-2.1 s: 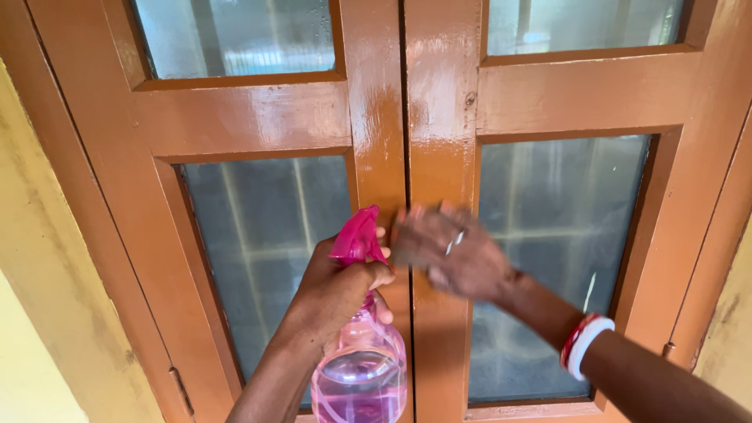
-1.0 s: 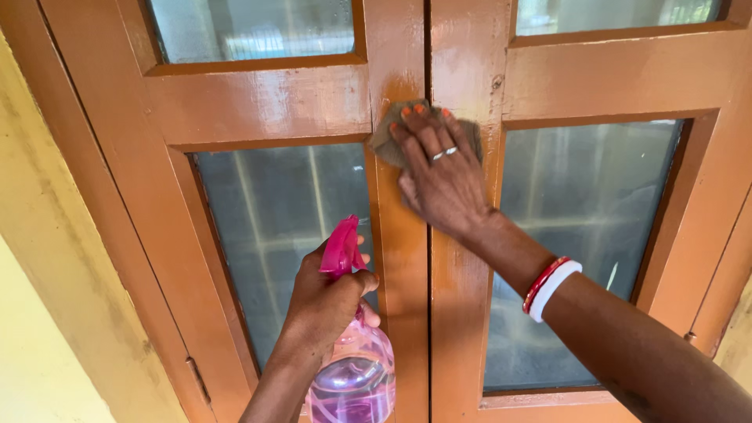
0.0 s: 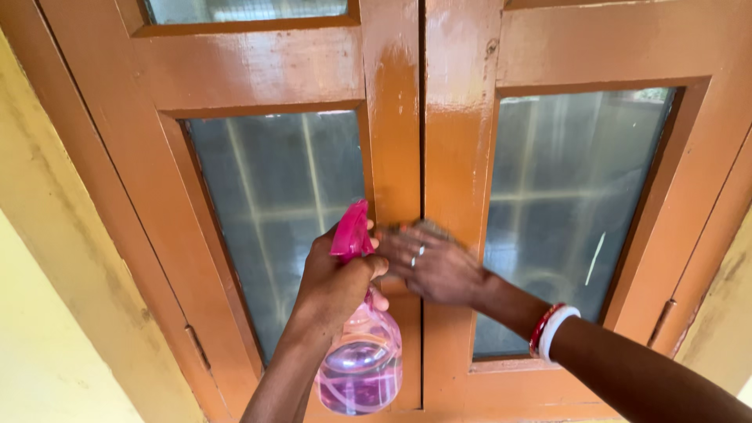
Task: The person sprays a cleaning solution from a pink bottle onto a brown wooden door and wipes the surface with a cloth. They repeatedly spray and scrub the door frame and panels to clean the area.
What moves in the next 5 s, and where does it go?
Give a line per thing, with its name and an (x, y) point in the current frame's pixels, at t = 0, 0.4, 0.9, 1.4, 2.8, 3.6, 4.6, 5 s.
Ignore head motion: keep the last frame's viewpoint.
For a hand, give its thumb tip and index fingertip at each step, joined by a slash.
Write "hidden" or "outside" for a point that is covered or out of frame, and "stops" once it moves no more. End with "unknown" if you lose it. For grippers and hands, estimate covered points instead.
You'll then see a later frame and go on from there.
pink spray bottle: (358, 322) (364, 327) (383, 341) (373, 357) (386, 359) (380, 355) (359, 354) (365, 353)
brown cleaning cloth: (411, 250) (449, 202) (445, 294) (440, 253) (454, 207) (425, 216) (408, 293) (424, 228)
left hand: (382, 260)/(370, 226) (390, 271)/(380, 228) (406, 285)/(395, 236) (397, 301)/(388, 262) (405, 305)/(395, 261) (397, 297)/(383, 262) (375, 300)/(366, 259) (384, 298)/(377, 259)
right hand: (405, 276)/(376, 259) (450, 232)/(420, 198) (451, 316)/(414, 303) (437, 281)/(414, 256) (449, 234)/(423, 195) (416, 247)/(395, 201) (412, 326)/(386, 307) (425, 259)/(397, 231)

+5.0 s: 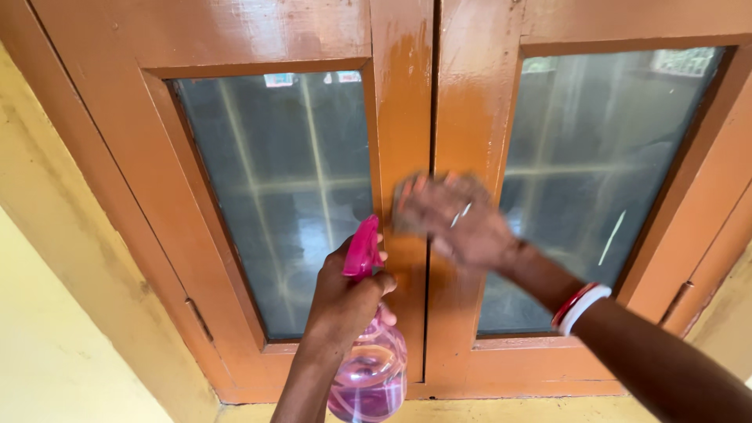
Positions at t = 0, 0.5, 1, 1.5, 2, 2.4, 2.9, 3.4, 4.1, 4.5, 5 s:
pink spray bottle: (369, 334) (391, 344) (387, 344) (361, 353) (380, 374) (384, 385) (401, 383) (418, 364) (406, 351) (383, 337) (343, 289)
brown cleaning cloth: (432, 206) (442, 309) (428, 134) (418, 225) (417, 316) (419, 201) (430, 270) (450, 293) (442, 277) (428, 193) (413, 270)
left hand: (390, 279)/(382, 237) (413, 286)/(406, 244) (405, 295)/(398, 263) (377, 297)/(368, 258) (392, 319)/(389, 288) (390, 324)/(388, 295) (414, 325)/(400, 285) (433, 310)/(425, 273) (418, 302)/(409, 265) (397, 288)/(388, 246) (372, 230)/(371, 191)
right hand: (432, 238)/(403, 208) (446, 327)/(413, 315) (423, 178)/(394, 126) (417, 255)/(387, 221) (416, 336)/(396, 321) (419, 235)/(392, 198) (432, 296)/(399, 272) (449, 321)/(423, 303) (436, 301)/(412, 279) (426, 225)/(399, 185) (410, 297)/(378, 284)

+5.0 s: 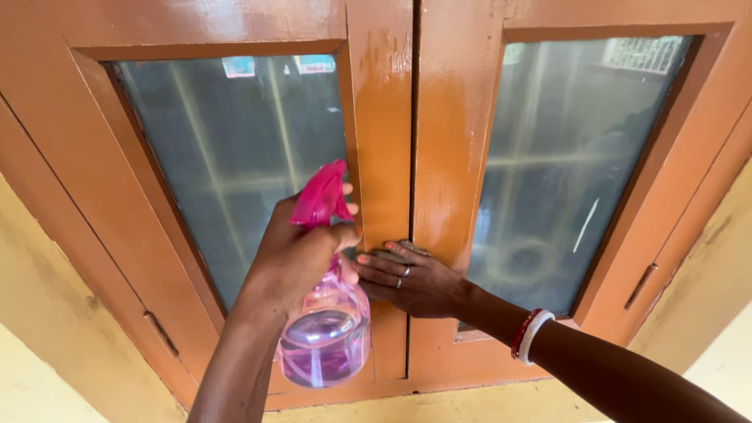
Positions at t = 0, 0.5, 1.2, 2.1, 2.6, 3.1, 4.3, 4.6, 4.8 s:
pink spray bottle: (325, 294) (333, 308) (313, 298) (335, 328) (358, 334) (347, 341) (361, 350) (366, 347) (357, 341)
brown cleaning cloth: (394, 267) (396, 208) (374, 181) (419, 218) (448, 86) (421, 210) (417, 232) (419, 262) (417, 173)
left hand: (355, 229)/(350, 186) (363, 246)/(366, 225) (343, 231)/(339, 191) (364, 266)/(361, 223) (389, 270)/(376, 221) (376, 279)/(369, 227) (390, 288)/(379, 239) (397, 280)/(384, 242) (386, 282)/(376, 243)
right hand: (392, 294)/(359, 283) (386, 244)/(362, 211) (368, 216)/(336, 185) (420, 249)/(381, 222) (444, 132)/(423, 66) (418, 236)/(383, 210) (418, 260)/(389, 232) (422, 287)/(386, 269) (412, 203)/(382, 163)

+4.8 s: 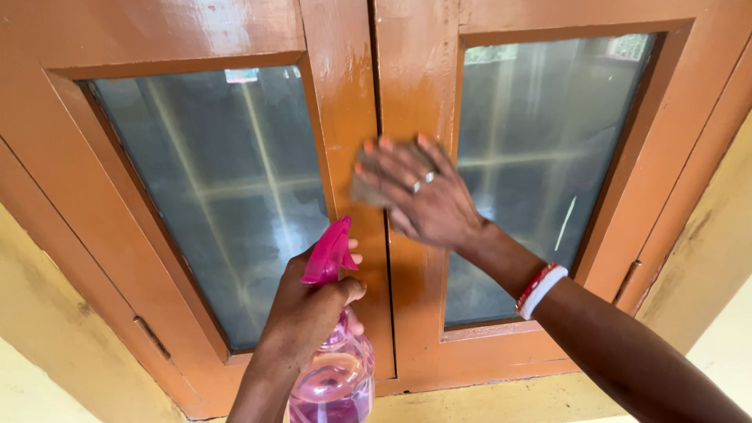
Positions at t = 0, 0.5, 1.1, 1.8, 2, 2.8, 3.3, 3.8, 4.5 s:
pink spray bottle: (334, 340) (313, 353) (326, 368) (352, 371) (352, 374) (313, 362) (296, 362) (316, 381) (322, 387)
brown cleaning cloth: (395, 175) (380, 294) (388, 284) (410, 269) (416, 311) (376, 258) (374, 200) (383, 293) (404, 290)
left hand: (360, 282)/(354, 244) (335, 298)/(332, 252) (348, 317)/(345, 279) (374, 321)/(370, 275) (376, 321)/(368, 276) (334, 308)/(331, 268) (316, 312)/(316, 267) (337, 332)/(340, 295) (344, 337)/(345, 293)
right hand: (392, 204)/(360, 166) (383, 319)/(351, 304) (392, 307)/(358, 293) (413, 286)/(382, 274) (421, 325)/(389, 316) (370, 280)/(332, 262) (369, 237)/(340, 198) (389, 310)/(356, 295) (412, 302)/(375, 294)

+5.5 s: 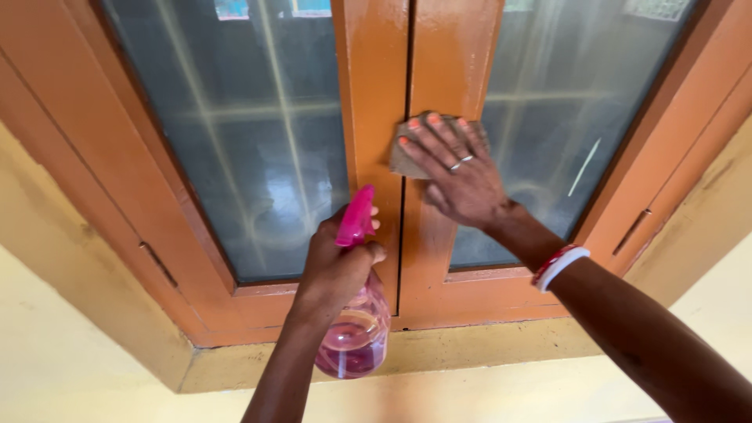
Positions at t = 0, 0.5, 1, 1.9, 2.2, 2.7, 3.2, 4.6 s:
pink spray bottle: (356, 295) (343, 305) (335, 313) (363, 320) (358, 322) (343, 312) (342, 310) (340, 322)
brown cleaning cloth: (434, 148) (418, 246) (392, 247) (421, 268) (423, 234) (393, 269) (405, 187) (400, 200)
left hand: (377, 252)/(370, 210) (366, 256)/(362, 213) (353, 267)/(351, 226) (386, 278)/(382, 240) (381, 279)/(377, 237) (361, 270)/(360, 238) (361, 266)/(360, 229) (360, 276)/(354, 245)
right hand: (430, 187)/(406, 149) (422, 260)/(388, 246) (394, 264)/(363, 246) (426, 283)/(396, 274) (433, 248)/(397, 235) (396, 283)/(367, 273) (406, 217)/(376, 188) (406, 218)/(371, 201)

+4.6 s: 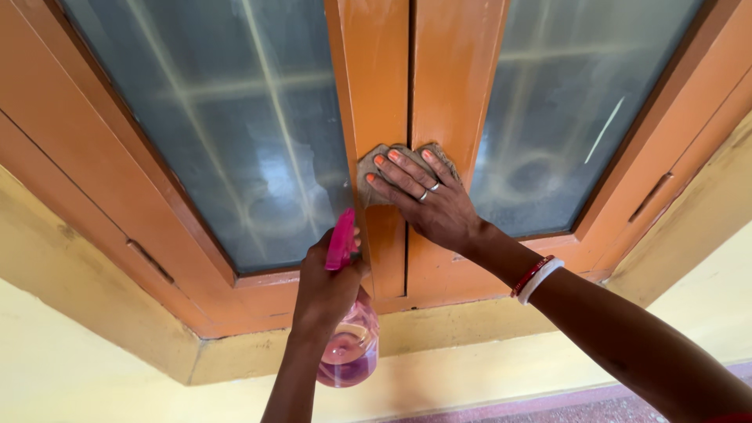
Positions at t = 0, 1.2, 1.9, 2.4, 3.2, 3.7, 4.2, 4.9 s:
pink spray bottle: (348, 310) (361, 315) (383, 309) (373, 319) (349, 319) (348, 332) (359, 323) (372, 317)
brown cleaning cloth: (403, 176) (419, 263) (428, 256) (412, 150) (380, 195) (397, 222) (412, 268) (423, 263)
left hand: (366, 261)/(357, 228) (377, 269)/(369, 231) (399, 263)/(389, 224) (390, 274)/(386, 249) (361, 272)/(356, 241) (359, 287)/(351, 250) (373, 277)/(369, 244) (390, 272)/(382, 238)
right hand: (411, 196)/(373, 179) (425, 276)/(395, 265) (434, 263)/(400, 260) (416, 178)/(389, 145) (389, 211)/(348, 196) (405, 236)/(372, 227) (421, 278)/(391, 270) (434, 276)/(399, 266)

